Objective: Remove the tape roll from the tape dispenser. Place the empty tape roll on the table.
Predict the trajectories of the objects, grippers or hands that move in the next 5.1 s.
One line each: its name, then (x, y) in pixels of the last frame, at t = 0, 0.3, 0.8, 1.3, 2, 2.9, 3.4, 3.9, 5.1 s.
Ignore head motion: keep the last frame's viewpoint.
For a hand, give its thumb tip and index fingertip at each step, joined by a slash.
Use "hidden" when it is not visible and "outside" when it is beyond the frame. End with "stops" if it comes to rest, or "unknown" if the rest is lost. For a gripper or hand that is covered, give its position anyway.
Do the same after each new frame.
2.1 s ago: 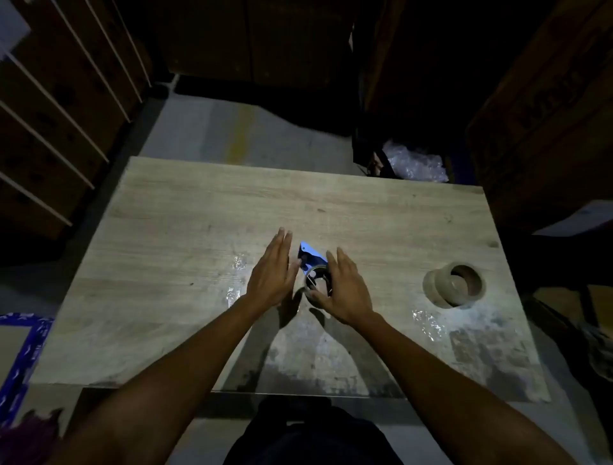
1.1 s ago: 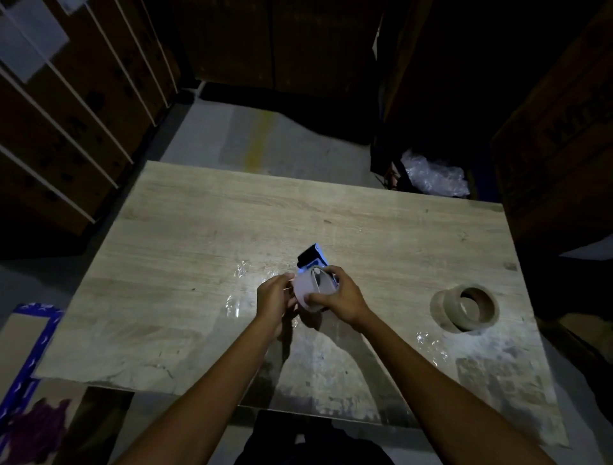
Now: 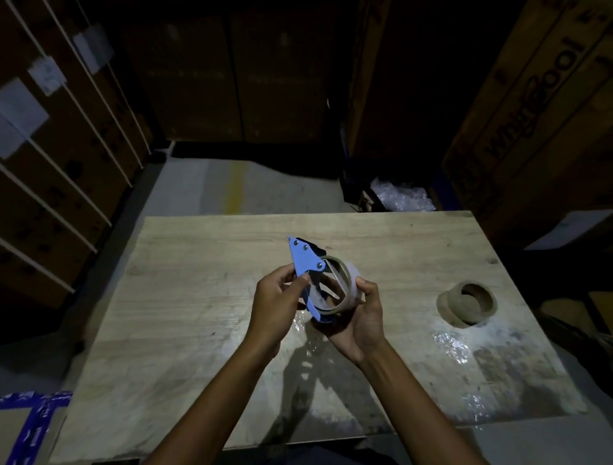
blue tape dispenser: (309, 273) (322, 271) (351, 257) (356, 255) (343, 267) (352, 290) (345, 297) (330, 325) (338, 329)
empty cardboard tape core: (334, 286) (344, 283) (357, 282) (375, 286) (404, 280) (411, 263) (401, 263) (381, 282) (348, 284)
left hand: (304, 273)/(315, 266) (309, 262)/(325, 263) (332, 250)/(357, 256) (342, 256)/(364, 260) (350, 278)/(339, 252) (345, 283)/(344, 265) (335, 293)/(343, 285) (318, 319)/(321, 314) (337, 252)/(359, 260)
right hand: (347, 279)/(311, 276) (350, 285)/(330, 275) (342, 303)/(362, 253) (359, 310)/(373, 258) (389, 292)/(404, 257) (423, 251)/(379, 267) (414, 252)/(369, 267) (394, 271)/(359, 283) (334, 299)/(354, 255)

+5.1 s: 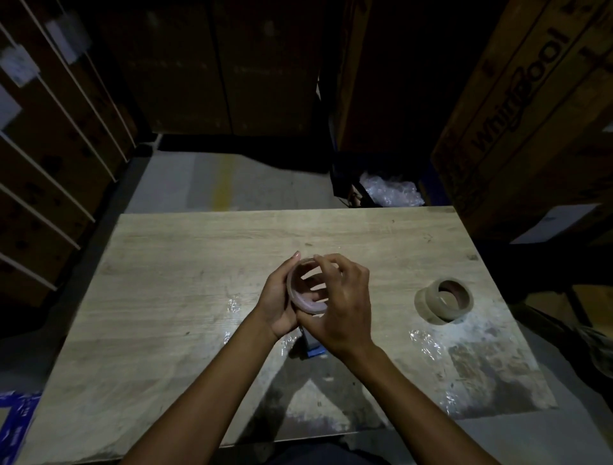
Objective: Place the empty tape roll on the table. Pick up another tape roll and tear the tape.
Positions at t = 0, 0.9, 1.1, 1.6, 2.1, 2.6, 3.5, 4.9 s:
empty cardboard tape core: (311, 286) (314, 271) (320, 272) (390, 272) (431, 255) stops
clear packing tape roll: (448, 298) (448, 298) (448, 298) (448, 298) (448, 298) (448, 298) (454, 295) (387, 279)
left hand: (302, 253)/(326, 260) (336, 287)/(293, 232) (340, 286)/(299, 233) (384, 250)/(376, 251) (375, 271)/(377, 271) (369, 276)/(371, 275) (434, 284)/(432, 281) (366, 261)/(375, 255)
right hand: (299, 300)/(318, 256) (308, 304)/(328, 251) (312, 302)/(336, 253) (383, 285)/(411, 249) (422, 257)/(438, 241) (418, 257)/(439, 241) (447, 293)/(464, 285) (383, 290)/(391, 250)

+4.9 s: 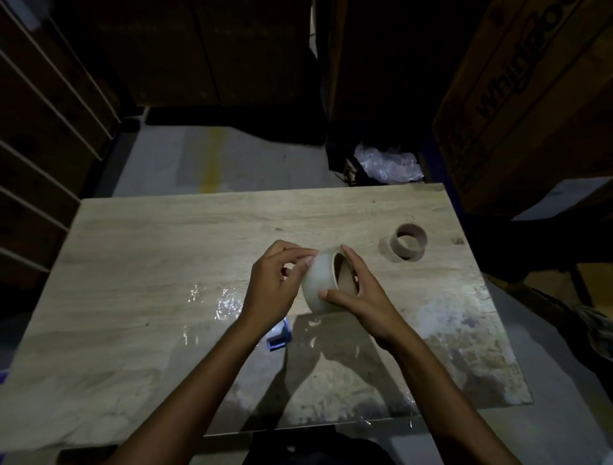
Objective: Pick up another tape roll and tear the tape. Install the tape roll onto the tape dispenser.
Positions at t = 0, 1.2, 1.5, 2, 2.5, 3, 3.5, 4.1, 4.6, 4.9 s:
blue tape dispenser: (278, 333) (278, 333) (278, 333) (278, 333) (278, 333) (278, 333) (278, 333) (270, 317) (264, 309) (264, 309)
clear packing tape roll: (329, 280) (182, 302) (171, 286) (170, 269) (158, 273) (173, 284) (214, 309) (206, 331) (199, 345) (197, 356)
left hand: (309, 258)/(320, 251) (157, 275)/(163, 276) (148, 273)/(150, 266) (159, 260)/(154, 261) (147, 241)/(149, 240) (166, 244)/(167, 248) (210, 278)/(206, 280) (205, 305)/(211, 300) (193, 323)/(200, 314) (189, 336)/(196, 326)
right hand: (322, 293)/(344, 243) (173, 318)/(217, 236) (156, 309)/(222, 219) (162, 287)/(194, 217) (152, 266)/(195, 228) (176, 264)/(192, 261) (209, 295)/(246, 269) (267, 327)/(274, 337) (255, 335)/(265, 339) (263, 347)/(269, 340)

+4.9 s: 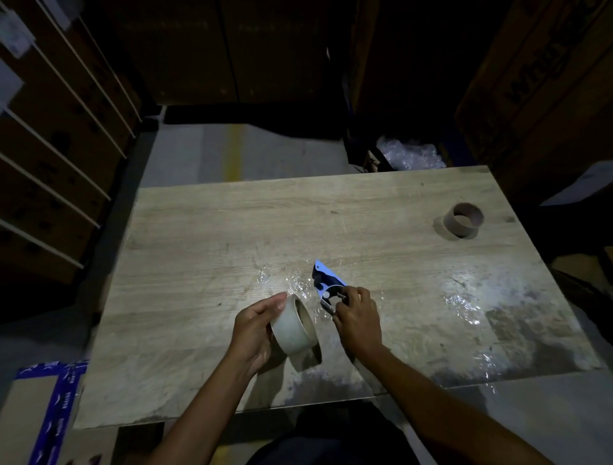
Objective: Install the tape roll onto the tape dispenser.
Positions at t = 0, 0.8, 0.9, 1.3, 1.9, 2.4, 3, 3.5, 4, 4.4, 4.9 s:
blue tape dispenser: (330, 288) (337, 287) (337, 287) (337, 287) (334, 279) (334, 279) (334, 279) (334, 279) (334, 279) (334, 279) (342, 279)
clear packing tape roll: (294, 324) (315, 330) (317, 329) (326, 326) (340, 312) (337, 301) (327, 298) (331, 304) (337, 306) (338, 303) (350, 311)
left hand: (282, 307)/(286, 298) (306, 315)/(308, 302) (307, 314)/(310, 301) (316, 312)/(320, 301) (321, 296)/(324, 293) (311, 294)/(316, 290) (304, 289)/(309, 288) (308, 294)/(314, 293) (314, 301)/(322, 294) (316, 298)/(324, 294) (332, 290)/(336, 288)
right hand: (336, 322)/(341, 316) (339, 307)/(346, 305) (343, 306)/(350, 301) (350, 314)/(347, 313) (327, 330)/(346, 292) (314, 315)/(354, 276) (306, 310)/(347, 274) (307, 316)/(350, 284) (313, 329)/(339, 295) (319, 327)/(338, 292) (342, 310)/(353, 292)

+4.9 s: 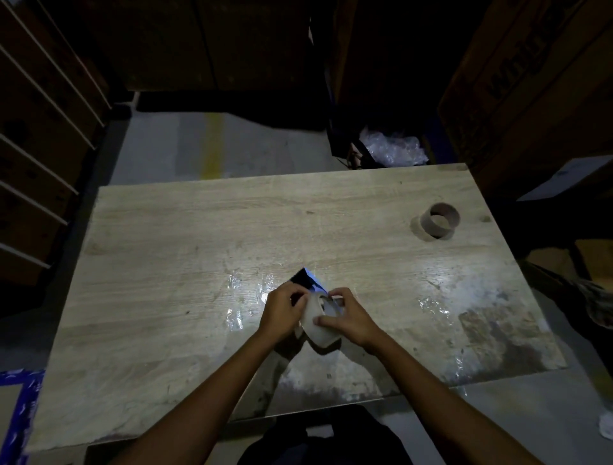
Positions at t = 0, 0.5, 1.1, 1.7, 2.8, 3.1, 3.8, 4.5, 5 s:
blue tape dispenser: (312, 289) (334, 325) (327, 322) (344, 305) (310, 230) (306, 227) (317, 201) (318, 189) (325, 193)
clear packing tape roll: (322, 318) (341, 326) (345, 334) (348, 334) (320, 258) (316, 263) (317, 240) (317, 230) (322, 232)
left hand: (304, 296)/(309, 295) (318, 304)/(325, 303) (315, 312)/(321, 332) (338, 311)/(323, 305) (326, 255)/(297, 220) (324, 235)/(307, 217) (338, 215)/(314, 187) (337, 199)/(312, 173) (336, 201)/(312, 170)
right hand: (313, 319)/(326, 298) (333, 293)/(329, 290) (325, 306)/(327, 311) (342, 302)/(339, 305) (313, 208)/(313, 206) (311, 203)/(315, 200) (311, 140)/(313, 146) (312, 113)/(314, 130) (318, 139)/(317, 152)

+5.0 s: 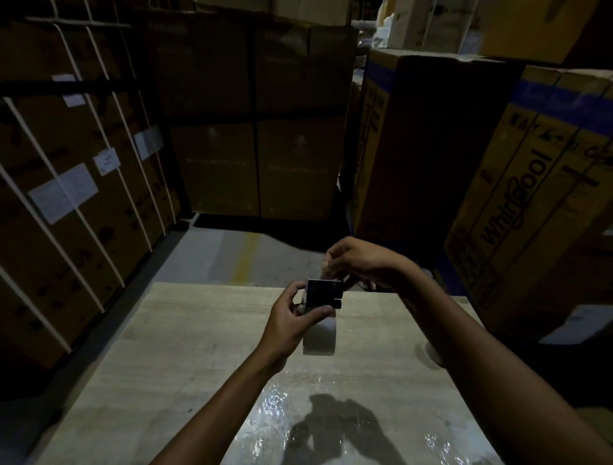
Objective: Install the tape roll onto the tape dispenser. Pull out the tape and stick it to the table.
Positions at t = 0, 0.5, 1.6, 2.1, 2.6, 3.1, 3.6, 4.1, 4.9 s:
blue tape dispenser: (323, 301) (319, 305) (313, 310) (328, 309) (325, 320) (318, 332) (301, 361) (283, 394) (281, 409)
clear packing tape roll: (320, 332) (317, 331) (328, 331) (352, 322) (350, 327) (341, 345) (321, 378) (306, 411) (297, 423)
left hand: (332, 309)/(318, 285) (306, 275)/(320, 294) (299, 313)/(316, 295) (298, 330)/(300, 308) (291, 350)/(291, 347) (279, 348)/(276, 338) (268, 373)/(271, 371) (260, 409)/(260, 410) (259, 404)/(249, 403)
right hand: (323, 265)/(322, 274) (320, 278)/(321, 284) (332, 302)/(311, 312) (353, 294)/(333, 295) (352, 307)/(347, 296) (339, 332)/(345, 315) (307, 360)/(309, 344) (285, 397)/(290, 381) (275, 416)/(283, 402)

